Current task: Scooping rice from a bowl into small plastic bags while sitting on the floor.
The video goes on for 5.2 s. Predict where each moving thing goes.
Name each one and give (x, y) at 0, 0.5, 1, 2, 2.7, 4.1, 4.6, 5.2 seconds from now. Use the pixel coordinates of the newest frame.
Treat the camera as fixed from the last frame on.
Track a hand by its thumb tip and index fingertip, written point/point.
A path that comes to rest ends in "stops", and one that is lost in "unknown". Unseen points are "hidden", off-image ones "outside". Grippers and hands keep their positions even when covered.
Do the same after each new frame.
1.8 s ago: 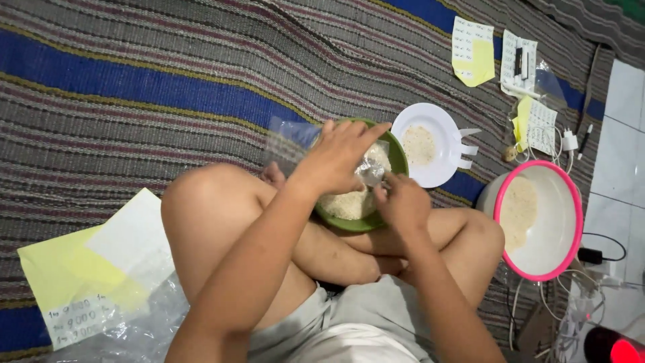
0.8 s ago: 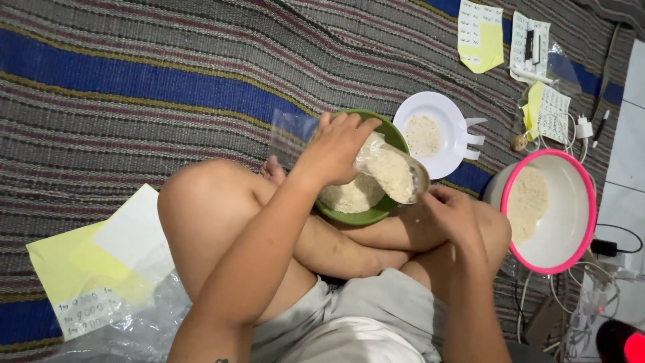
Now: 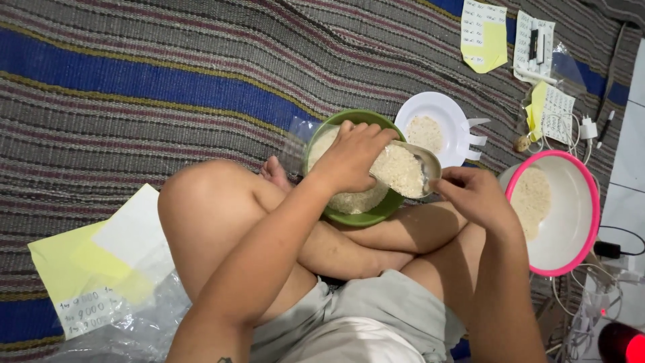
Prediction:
metal scoop: (415, 171) (416, 161) (418, 154) (402, 165) (370, 183) (380, 176) (391, 171) (418, 169)
small clear plastic bag: (312, 147) (311, 151) (384, 154) (361, 115) (313, 93) (308, 123) (318, 78) (344, 155)
left hand: (367, 182)/(393, 136) (374, 173)/(397, 130) (385, 168)/(400, 124) (357, 123)/(370, 94) (316, 100)/(315, 68) (305, 90)/(309, 102) (304, 68)/(319, 63) (359, 142)/(354, 138)
right hand: (437, 186)/(434, 183) (445, 172)/(443, 169) (448, 160)/(455, 145) (422, 183)/(430, 161) (389, 193)/(392, 182) (400, 193)/(399, 185) (412, 190)/(408, 182) (437, 191)/(436, 183)

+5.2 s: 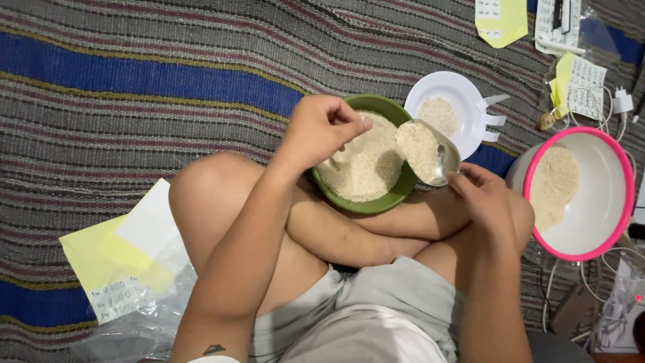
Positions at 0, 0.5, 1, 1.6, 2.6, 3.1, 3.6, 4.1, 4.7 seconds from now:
metal scoop: (430, 154) (441, 153) (451, 160) (442, 159) (456, 152) (423, 149) (389, 168) (413, 174) (444, 159)
small clear plastic bag: (348, 143) (372, 144) (392, 140) stops
left hand: (363, 129)/(357, 126) (380, 132)/(371, 134) (388, 141)/(390, 127) (391, 133)/(394, 127) (388, 131)/(391, 124) (386, 127)/(391, 119) (382, 120)/(389, 117) (374, 125)/(377, 117) (379, 127)/(377, 127)
right hand: (451, 177)/(450, 168) (470, 177)/(466, 166) (486, 187)/(481, 172) (480, 179)/(472, 165) (507, 164)/(510, 141) (444, 163)/(453, 144) (388, 168)/(400, 167) (442, 187)/(439, 175) (485, 181)/(477, 168)

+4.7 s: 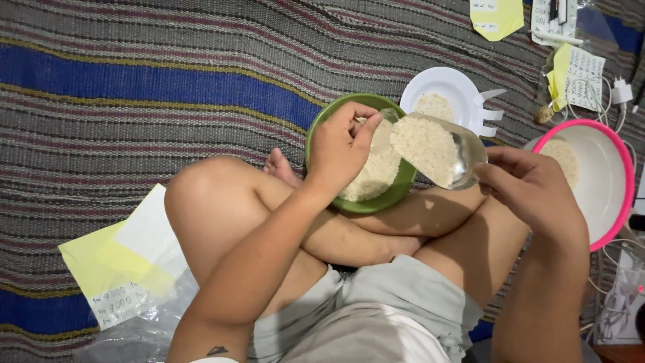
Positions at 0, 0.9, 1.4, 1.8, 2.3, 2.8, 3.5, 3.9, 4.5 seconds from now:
metal scoop: (442, 152) (431, 141) (435, 145) (450, 148) (362, 180) (389, 178) (432, 162) (428, 147) (431, 143)
left hand: (375, 121)/(373, 122) (381, 126)/(381, 123) (377, 122)/(377, 121) (367, 115)/(366, 115) (367, 111)/(368, 109) (368, 111)/(368, 110) (373, 120)/(373, 119) (378, 124)/(378, 122) (379, 124)/(379, 122)
right hand: (485, 173)/(476, 160) (470, 146)/(482, 131) (483, 153)/(491, 133) (492, 163)/(502, 145) (378, 183)/(383, 171) (416, 184)/(414, 169) (476, 174)/(464, 157) (471, 156)/(459, 145) (478, 149)/(485, 132)

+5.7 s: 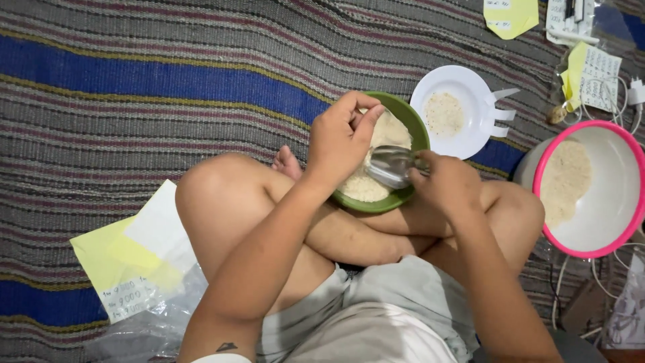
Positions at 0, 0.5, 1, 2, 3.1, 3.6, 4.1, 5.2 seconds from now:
metal scoop: (393, 166) (395, 177) (446, 173) (446, 145) (404, 180) (386, 169) (456, 190) (456, 190)
small clear plastic bag: (388, 131) (389, 134) (390, 135) (392, 138) (386, 135) (387, 134) (384, 131) (417, 134)
left hand: (378, 111)/(378, 110) (380, 112)/(380, 111) (380, 118)/(380, 116) (388, 125)/(388, 122) (376, 114)/(375, 113) (379, 115)/(379, 115) (377, 115)/(379, 113) (422, 168)/(397, 100)
right hand: (413, 175)/(419, 161) (428, 185)/(422, 167) (490, 185)/(478, 163) (494, 155)/(506, 136) (435, 189)/(440, 174) (406, 177)/(418, 148) (391, 125)/(385, 123) (460, 124)/(464, 127)

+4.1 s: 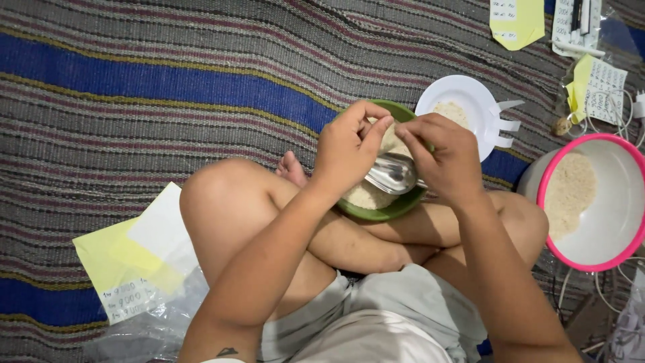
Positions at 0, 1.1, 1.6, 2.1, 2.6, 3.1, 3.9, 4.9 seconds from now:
small clear plastic bag: (393, 139) (426, 142) (411, 140) (404, 176) (402, 156) (412, 179) (455, 251) (531, 277)
left hand: (387, 123)/(389, 122) (431, 176)/(407, 109) (419, 185)/(410, 125) (406, 168)/(420, 118) (423, 199)/(418, 130) (473, 217)/(452, 173) (566, 304)/(564, 311) (606, 285)/(603, 293)
right hand: (400, 133)/(394, 131) (472, 135)/(475, 138) (490, 142)/(495, 106) (396, 214)/(405, 152) (386, 202)/(402, 175) (408, 242)/(411, 204) (433, 314)/(450, 256) (514, 294)/(529, 277)

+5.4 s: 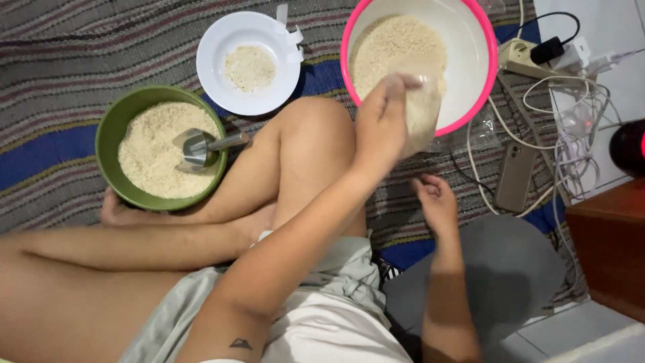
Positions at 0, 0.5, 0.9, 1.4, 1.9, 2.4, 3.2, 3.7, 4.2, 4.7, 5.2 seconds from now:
small clear plastic bag: (420, 114) (431, 49) (476, 55) (484, 74) (496, 51) (448, 69) stops
small clear plastic bag: hidden hidden hidden hidden hidden hidden hidden (111, 356) outside (101, 212) (222, 191)
left hand: (396, 82)/(420, 84) (423, 9)/(438, 20) (480, 19)/(483, 44) (516, 35)/(514, 40) (517, 38)/(518, 1) (418, 24)/outside (15, 325)/outside (132, 288)/(127, 281) outside (26, 207)/(52, 167) (171, 167)/(174, 145)
right hand: (416, 184)/(426, 180) (425, 173)/(433, 176) (426, 173)/(432, 176) (427, 174)/(434, 175) (427, 175)/(433, 176) (433, 175)/(439, 177) (262, 146)/(261, 138) (95, 297)/(87, 295) (101, 296)/(92, 291) (164, 213)/(150, 179) (270, 176)/(272, 161)

